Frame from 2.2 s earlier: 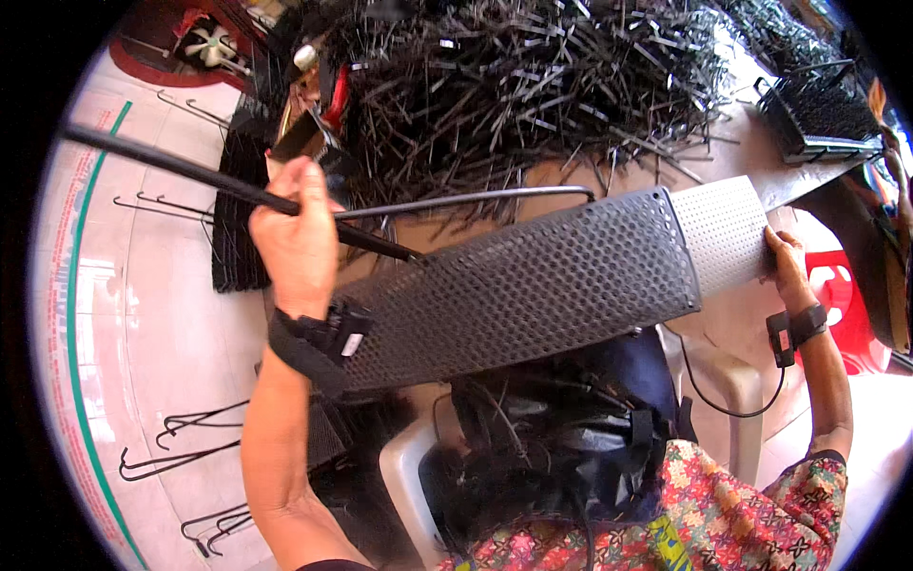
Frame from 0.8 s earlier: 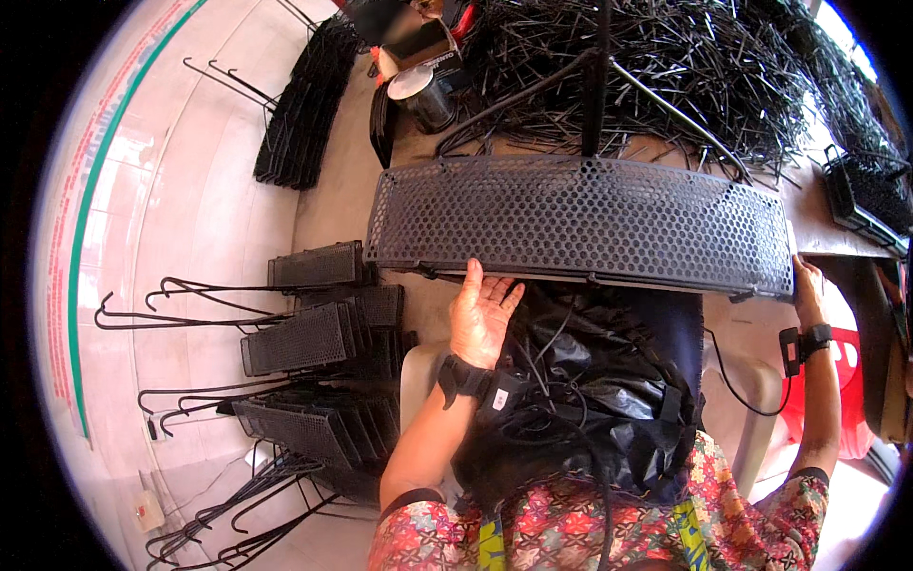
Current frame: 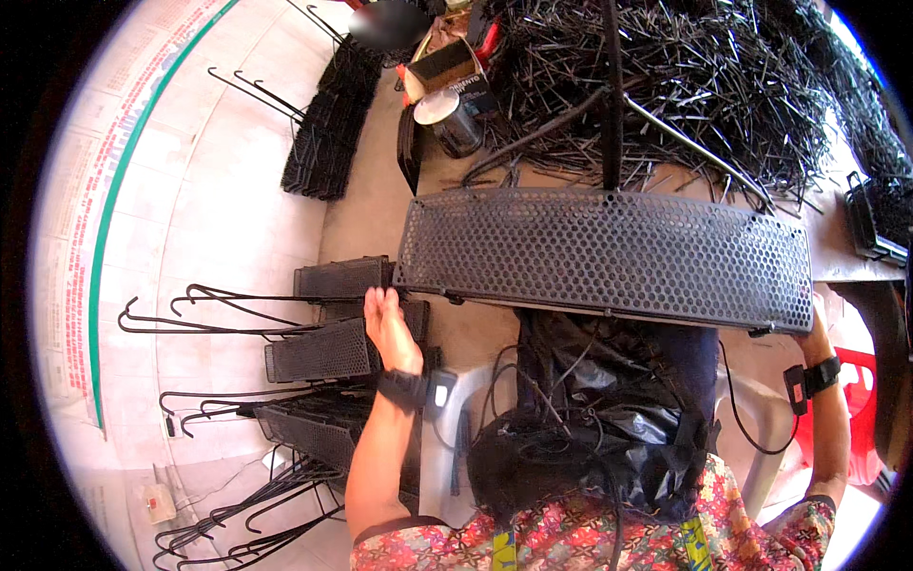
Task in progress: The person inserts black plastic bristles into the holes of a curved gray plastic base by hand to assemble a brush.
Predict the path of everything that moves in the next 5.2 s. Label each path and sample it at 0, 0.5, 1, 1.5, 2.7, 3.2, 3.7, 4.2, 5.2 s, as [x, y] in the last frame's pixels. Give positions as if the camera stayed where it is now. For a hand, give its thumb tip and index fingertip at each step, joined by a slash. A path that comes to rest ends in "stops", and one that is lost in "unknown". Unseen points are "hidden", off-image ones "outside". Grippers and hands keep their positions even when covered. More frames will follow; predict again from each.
gray perforated rack with hook handle: [611, 257] [612, 254] [665, 262] [659, 271] [696, 269] [705, 278] [677, 277] [670, 288] [667, 280]
left hand: [389, 292]/[384, 287] [404, 267]/[420, 265] [460, 264]/[473, 259] [450, 260]/[464, 263] [633, 138]/[606, 77] [602, 132]/[611, 79] [598, 97]/[612, 65] [585, 123]/[592, 103] [591, 136]/[593, 101]
right hand: [799, 282]/[787, 282] [809, 259]/[793, 269] [839, 275]/[829, 289] [836, 272]/[822, 287] [828, 284]/[817, 292] [826, 286]/[815, 297] [830, 288]/[820, 299] [836, 289]/[824, 302] [832, 290]/[821, 308]

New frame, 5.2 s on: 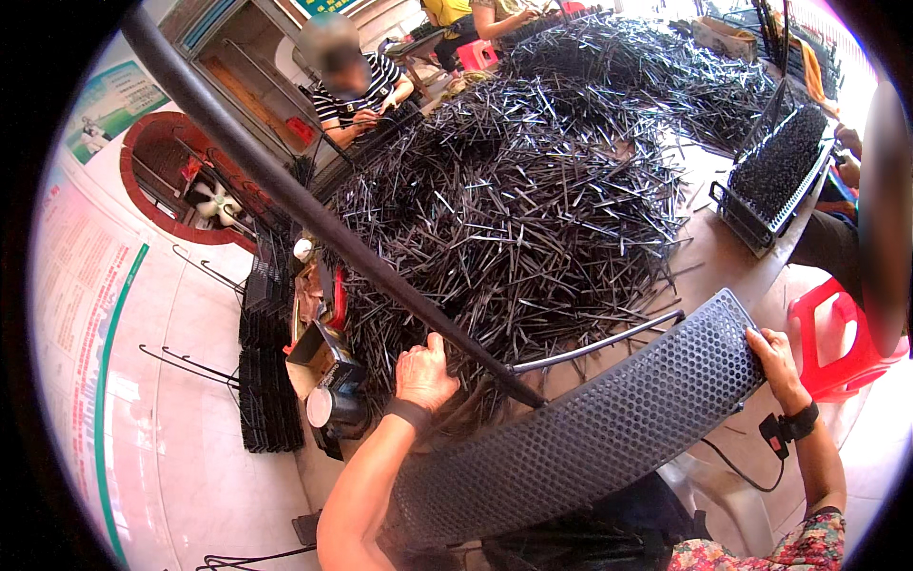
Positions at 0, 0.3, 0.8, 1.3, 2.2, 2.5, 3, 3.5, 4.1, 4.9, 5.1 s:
bundle of black plastic bristles: hidden hidden [427, 346] [452, 306] [399, 302] [424, 271] [440, 295] [330, 348] [381, 564] outside outside
small bunch of black plastic bristles: hidden hidden hidden hidden [580, 249] [528, 215] hidden hidden hidden hidden hidden
left hand: [446, 375]/[431, 340] [458, 373]/[444, 345] [411, 367]/[407, 332] [440, 337]/[445, 288] [415, 305]/[409, 296] [434, 271]/[441, 277] [452, 263]/[463, 260] [316, 318]/[321, 316] [357, 550]/[366, 543] outside/[445, 564] outside/[440, 570]
right hand: [750, 332]/[750, 351] [749, 335]/[752, 349] [702, 324]/[705, 298] [502, 294]/[490, 221] [585, 290]/[586, 274] [520, 255]/[529, 250] [489, 349]/[489, 325] [592, 254]/[589, 233] [566, 495]/[559, 512] [552, 545]/[552, 539] [490, 554]/[501, 543]

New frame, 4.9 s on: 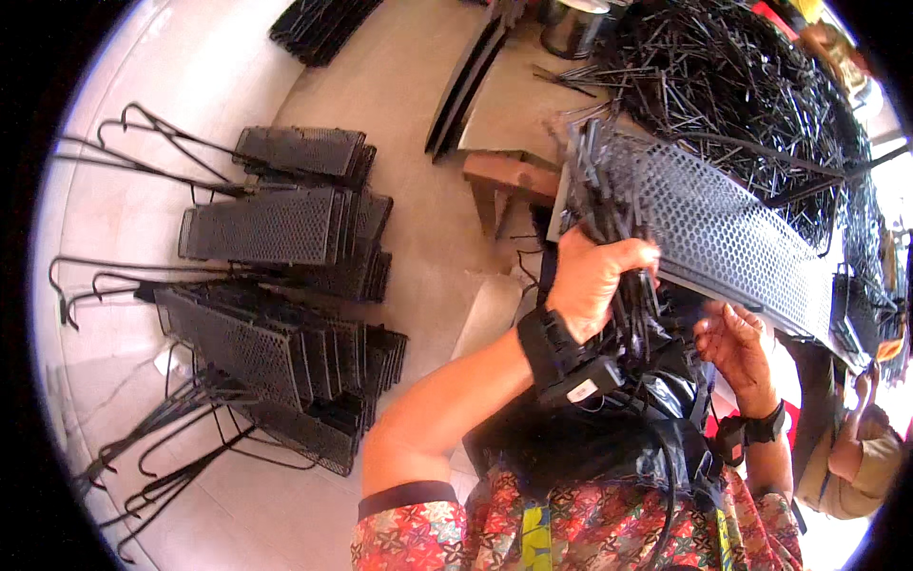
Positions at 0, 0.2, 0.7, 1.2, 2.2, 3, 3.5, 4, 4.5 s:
bundle of black plastic bristles: [616, 243] [621, 241] [593, 235] [593, 222] stops
black plastic bristle: hidden hidden [627, 208] [690, 165] [618, 115] [616, 123] stops
black plastic bristle: hidden hidden hidden hidden hidden [660, 122] [658, 161] [633, 122] [619, 131]
left hand: [652, 250]/[649, 238] [656, 251]/[652, 240] [615, 236]/[621, 194] [607, 241]/[607, 192] [612, 250]/[615, 208] [614, 250]/[614, 222] [618, 257]/[613, 229] stops
right hand: [732, 309]/[709, 308] [703, 268]/[679, 270] [660, 238]/[649, 227] [729, 160]/[722, 164] [615, 115]/[619, 115] [702, 97]/[695, 108] [661, 140]/[656, 151] [644, 103]/[643, 101] [622, 120]/[628, 121]

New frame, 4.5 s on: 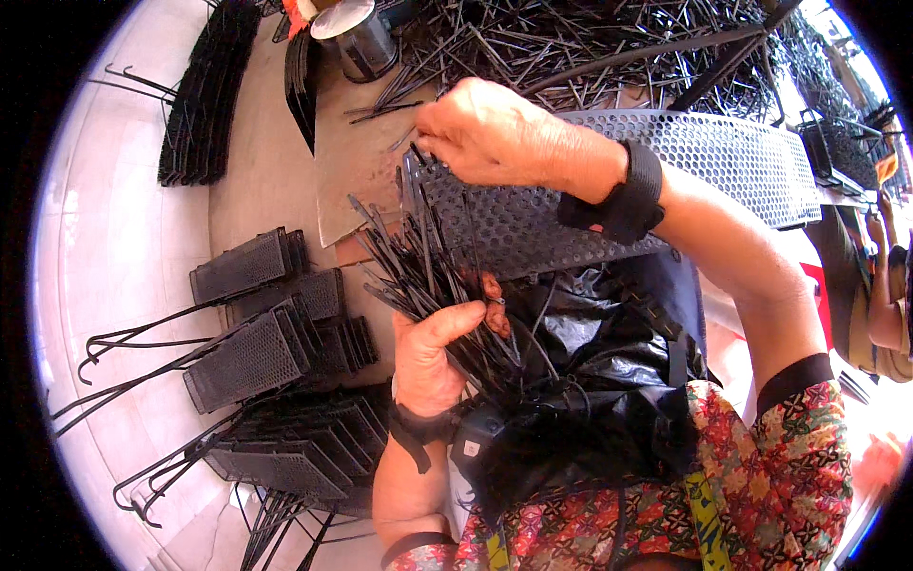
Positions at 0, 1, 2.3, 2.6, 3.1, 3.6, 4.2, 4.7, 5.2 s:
bundle of black plastic bristles: [439, 288] [442, 288] [462, 291] [450, 295] [412, 301] [391, 312] [385, 307] [435, 278] [496, 278]
black plastic bristle: hidden hidden [484, 120] [470, 122] [456, 147] stops
left hand: [475, 310]/[476, 276] [477, 312]/[480, 280] [497, 322]/[492, 272] [478, 317]/[475, 264] [415, 311]/[407, 261] [360, 293]/[364, 256] [348, 280]/[372, 248] [411, 247]/[429, 221] [532, 297]/[530, 252]
right hand: [423, 144]/[436, 135] [430, 108]/[441, 103] [497, 62]/[489, 59] [478, 82]/[471, 65] [462, 144]/[464, 134] [534, 307]/[545, 292] [559, 298]/[555, 281] [535, 267]/[517, 257] [539, 170]/[518, 176]

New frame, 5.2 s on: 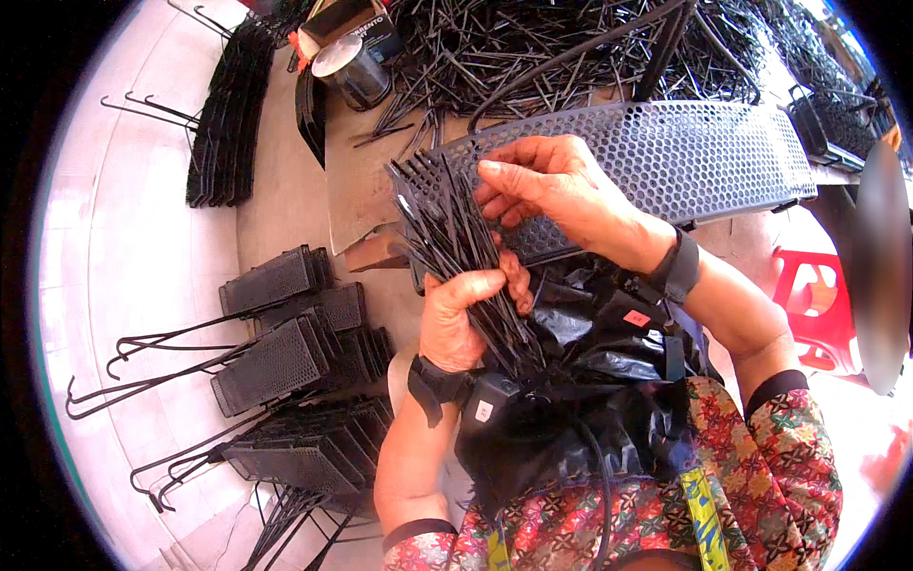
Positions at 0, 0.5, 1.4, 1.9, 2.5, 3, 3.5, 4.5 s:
bundle of black plastic bristles: [464, 264] [469, 276] [465, 291] [458, 291] [460, 285] [461, 290] [476, 297] [472, 295]
few black plastic bristles: hidden [478, 213] [455, 135] [427, 137] [425, 149] hidden hidden hidden
left hand: [493, 279]/[495, 242] [502, 294]/[504, 261] [498, 303]/[495, 266] [490, 302]/[486, 271] [486, 303]/[482, 265] [486, 307]/[483, 266] [509, 311]/[505, 277] [506, 309]/[503, 277]
right hand: [486, 168]/[481, 178] [485, 204]/[483, 203] [461, 101]/[456, 99] [446, 143]/[448, 137] [433, 151]/[449, 146] [409, 200]/[402, 190] [479, 186]/[462, 170] [394, 141]/[391, 126]

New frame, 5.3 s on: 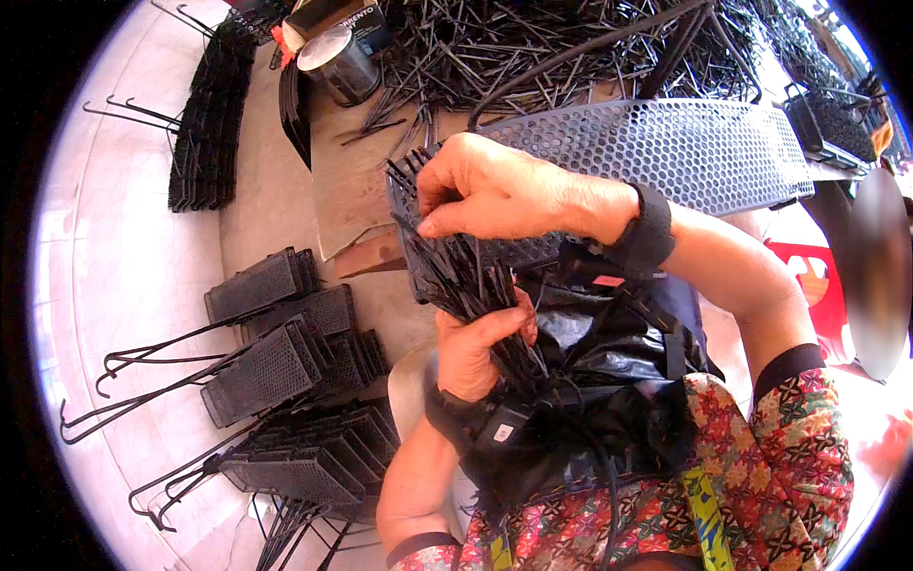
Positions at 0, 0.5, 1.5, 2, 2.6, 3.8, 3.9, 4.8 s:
bundle of black plastic bristles: [478, 300] [483, 304] [491, 299] [492, 298] [492, 300] [499, 298] stops
black plastic bristle: [424, 228] [408, 150] hidden hidden hidden hidden hidden hidden
black plastic bristle: hidden hidden [416, 140] [404, 156] hidden hidden hidden hidden
few black plastic bristles: hidden hidden hidden hidden hidden [507, 173] [501, 156] [456, 137]
left hand: [521, 315]/[510, 277] [523, 317]/[511, 281] [533, 310]/[519, 287] [533, 312]/[522, 289] [531, 313]/[518, 285] [540, 305]/[528, 282] stops
right hand: [428, 231]/[436, 217] [398, 114]/[408, 106] [411, 99]/[409, 83] [393, 130]/[388, 114] [443, 208]/[453, 187] [516, 129]/[513, 115] [515, 113]/[511, 99] [471, 106]/[470, 93]

